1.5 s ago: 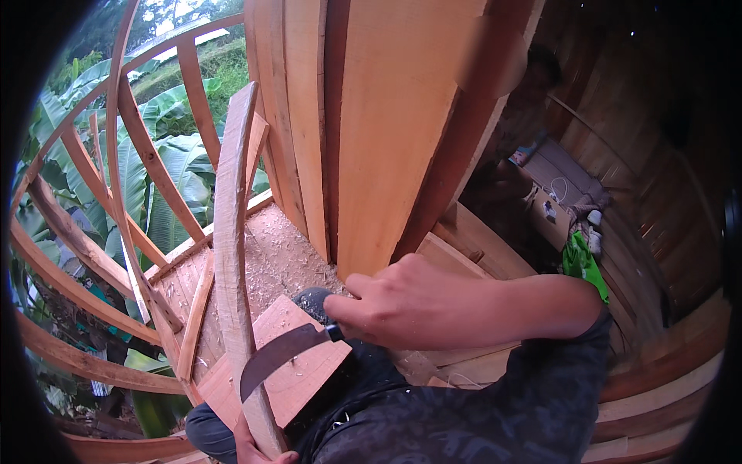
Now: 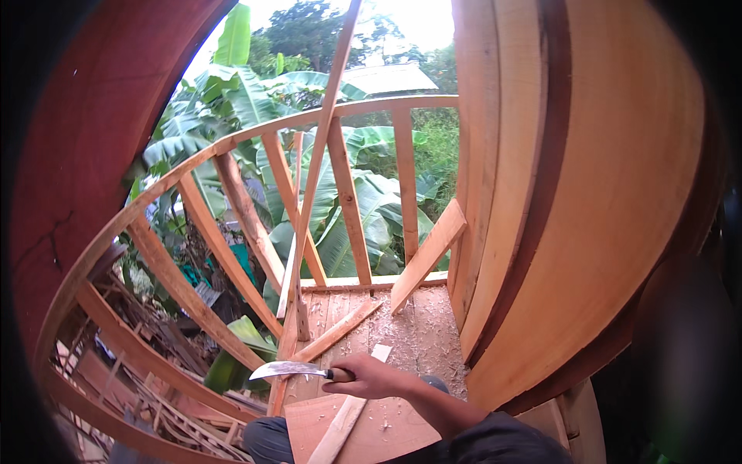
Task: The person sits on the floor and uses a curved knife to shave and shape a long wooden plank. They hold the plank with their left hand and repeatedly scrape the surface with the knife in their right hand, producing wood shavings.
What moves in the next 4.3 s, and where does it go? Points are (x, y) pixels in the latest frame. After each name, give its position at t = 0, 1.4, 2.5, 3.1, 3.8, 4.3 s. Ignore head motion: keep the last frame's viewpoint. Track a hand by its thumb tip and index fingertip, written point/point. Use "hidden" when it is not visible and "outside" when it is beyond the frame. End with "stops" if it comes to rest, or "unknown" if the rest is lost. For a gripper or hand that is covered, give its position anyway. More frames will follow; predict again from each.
long pale wooden plank: (349, 412) (330, 388) (357, 380) (384, 362) (370, 372) (365, 378)
curved knife: (301, 369) (345, 397) (372, 382) (389, 383) (385, 388) (410, 351)
left hand: outside/(297, 463) outside outside (369, 460)/(358, 447) outside/(339, 460) outside
right hand: (323, 385)/(339, 379) (361, 407)/(375, 412) (389, 389)/(397, 390) (369, 397)/(384, 414) (401, 387)/(408, 390) (397, 375)/(407, 392)

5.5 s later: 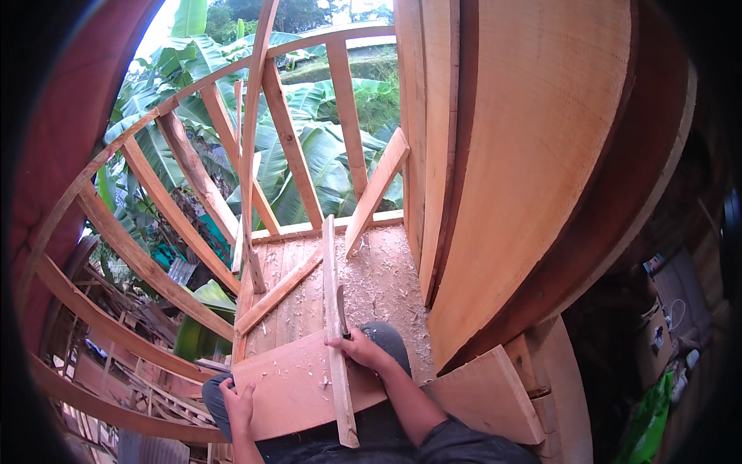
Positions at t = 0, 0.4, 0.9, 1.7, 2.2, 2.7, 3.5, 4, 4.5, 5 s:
curved knife: (342, 313) (328, 331) (329, 327) (329, 331) (332, 327) stops
left hand: (252, 386)/(229, 379) (247, 388)/(226, 381) (246, 367)/(225, 362) (240, 362)/(228, 365) (242, 361)/(232, 364) (242, 361)/(230, 365) (243, 360)/(228, 363) (237, 354)/(219, 353) (252, 340)/(233, 314) (262, 353)/(252, 350)
right hand: (328, 340)/(332, 343) (321, 354)/(328, 355) (320, 351)/(328, 354) (319, 355)/(327, 359) (321, 349)/(331, 355) stops

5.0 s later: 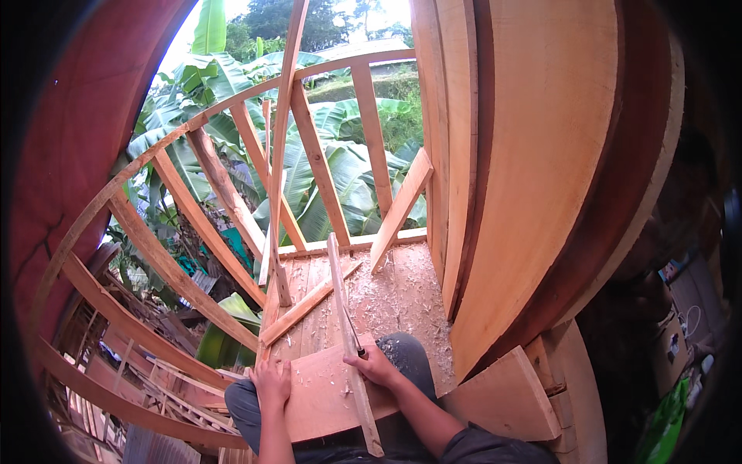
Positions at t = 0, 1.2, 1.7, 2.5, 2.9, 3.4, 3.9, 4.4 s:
long pale wooden plank: (349, 342) (359, 330) (319, 335) (317, 335) (306, 343) (317, 336) (319, 323) (316, 331)
curved knife: (355, 334) (371, 329) (342, 348) (345, 332) (317, 378) (352, 323) (334, 355) (329, 367)
left hand: (286, 362)/(276, 360) (350, 414)/(340, 394) (334, 403)/(321, 397) (320, 430)/(304, 425) (317, 433)/(305, 431) (328, 444)/(307, 437) (314, 430)/(302, 433) (318, 438)/(294, 431)
right hand: (344, 357)/(355, 366) (346, 352)/(343, 352) (344, 360)/(344, 375) (351, 349)/(372, 355) (326, 382)/(343, 379) (353, 347)/(372, 354) (337, 364)/(346, 374) (341, 363)/(362, 364)

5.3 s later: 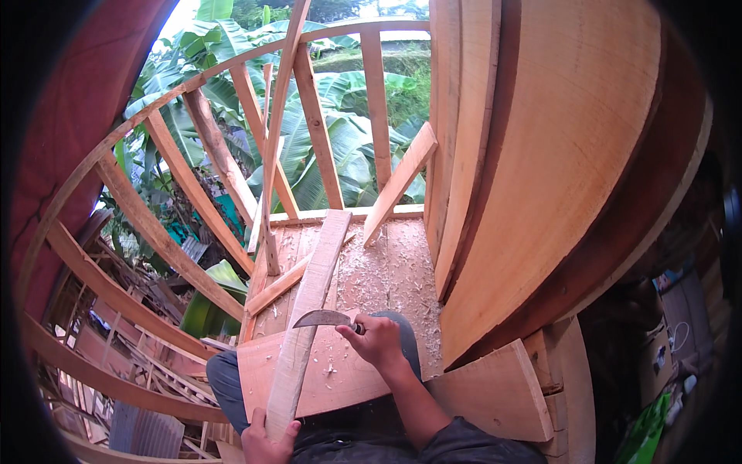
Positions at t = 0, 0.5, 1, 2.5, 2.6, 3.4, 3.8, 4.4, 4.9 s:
long pale wooden plank: (307, 316) (298, 319) (282, 320) (286, 332) (288, 332) (272, 326) (272, 332) (287, 330) (285, 331)
curved knife: (329, 318) (300, 355) (290, 354) (299, 369) (302, 378) (324, 341) (313, 355) (331, 340) (304, 369)
left hand: (296, 421)/(274, 421) (290, 421)/(259, 405) (278, 422)/(256, 419) (283, 416)/(261, 411) (283, 415)/(261, 410) (274, 418)/(252, 412) (279, 423)/(257, 413) (288, 421)/(266, 411) (287, 419)/(266, 409)
right hand: (331, 331)/(354, 336) (309, 362)/(337, 357) (302, 360)/(332, 356) (328, 388)/(326, 379) (329, 394)/(327, 385) (340, 368)/(337, 355) (331, 373)/(331, 361) (335, 373)/(338, 357) (329, 388)/(330, 375)

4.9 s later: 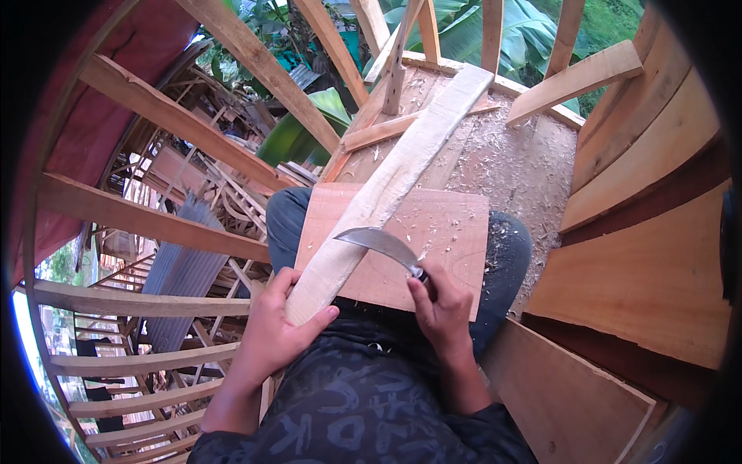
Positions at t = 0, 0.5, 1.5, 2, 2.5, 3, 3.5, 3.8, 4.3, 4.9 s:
long pale wooden plank: (386, 189) (369, 177) (459, 227) (490, 186) (469, 173) (455, 179) (448, 164) (447, 164) (390, 164) (333, 144)
curved knife: (390, 246) (422, 219) (489, 227) (506, 232) (465, 237) (503, 208) (449, 233) (431, 251) (503, 246) (497, 245)
left hand: (338, 312)/(316, 286) (319, 311)/(300, 289) (392, 340)/(410, 318) (393, 307)/(423, 292) (356, 300)/(393, 290) (349, 306)/(381, 293) (330, 297)/(376, 294) (310, 287)/(362, 299) (329, 284)/(349, 269) (315, 267)/(317, 261)
right hand: (408, 284)/(418, 267) (432, 258)/(445, 247) (433, 270)/(451, 244) (492, 279)/(491, 269) (471, 254)/(499, 281) (503, 223)/(545, 258) (445, 253)/(492, 275) (436, 274)/(481, 288) (498, 274)/(508, 295) (488, 266)/(493, 277)

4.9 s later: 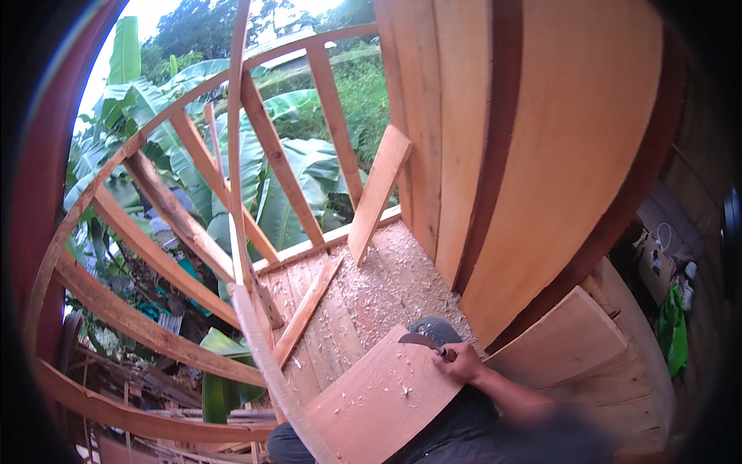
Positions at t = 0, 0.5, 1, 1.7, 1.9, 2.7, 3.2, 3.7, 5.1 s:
long pale wooden plank: (274, 380) (269, 386) (375, 302) (405, 295) (397, 294) (404, 329) (412, 332) (377, 341) (380, 334)
curved knife: (427, 343) (423, 358) (411, 381) (428, 348) (411, 395) (423, 358) (459, 252) (396, 364) (404, 318)
left hand: (345, 462)/(339, 460) outside/(306, 460) (407, 425)/(392, 414) (402, 424)/(392, 414) (402, 428)/(394, 417) (421, 438)/(412, 425) (417, 457)/(410, 439) (408, 448)/(398, 436) (405, 420)/(412, 418)
right hand: (435, 359)/(445, 359) (429, 372)/(427, 371) (418, 372)/(432, 371) (456, 319)/(469, 323) (443, 352)/(457, 357) (455, 335)/(463, 336) (476, 272)/(489, 278) (428, 338)/(436, 339) (382, 366)/(371, 364)

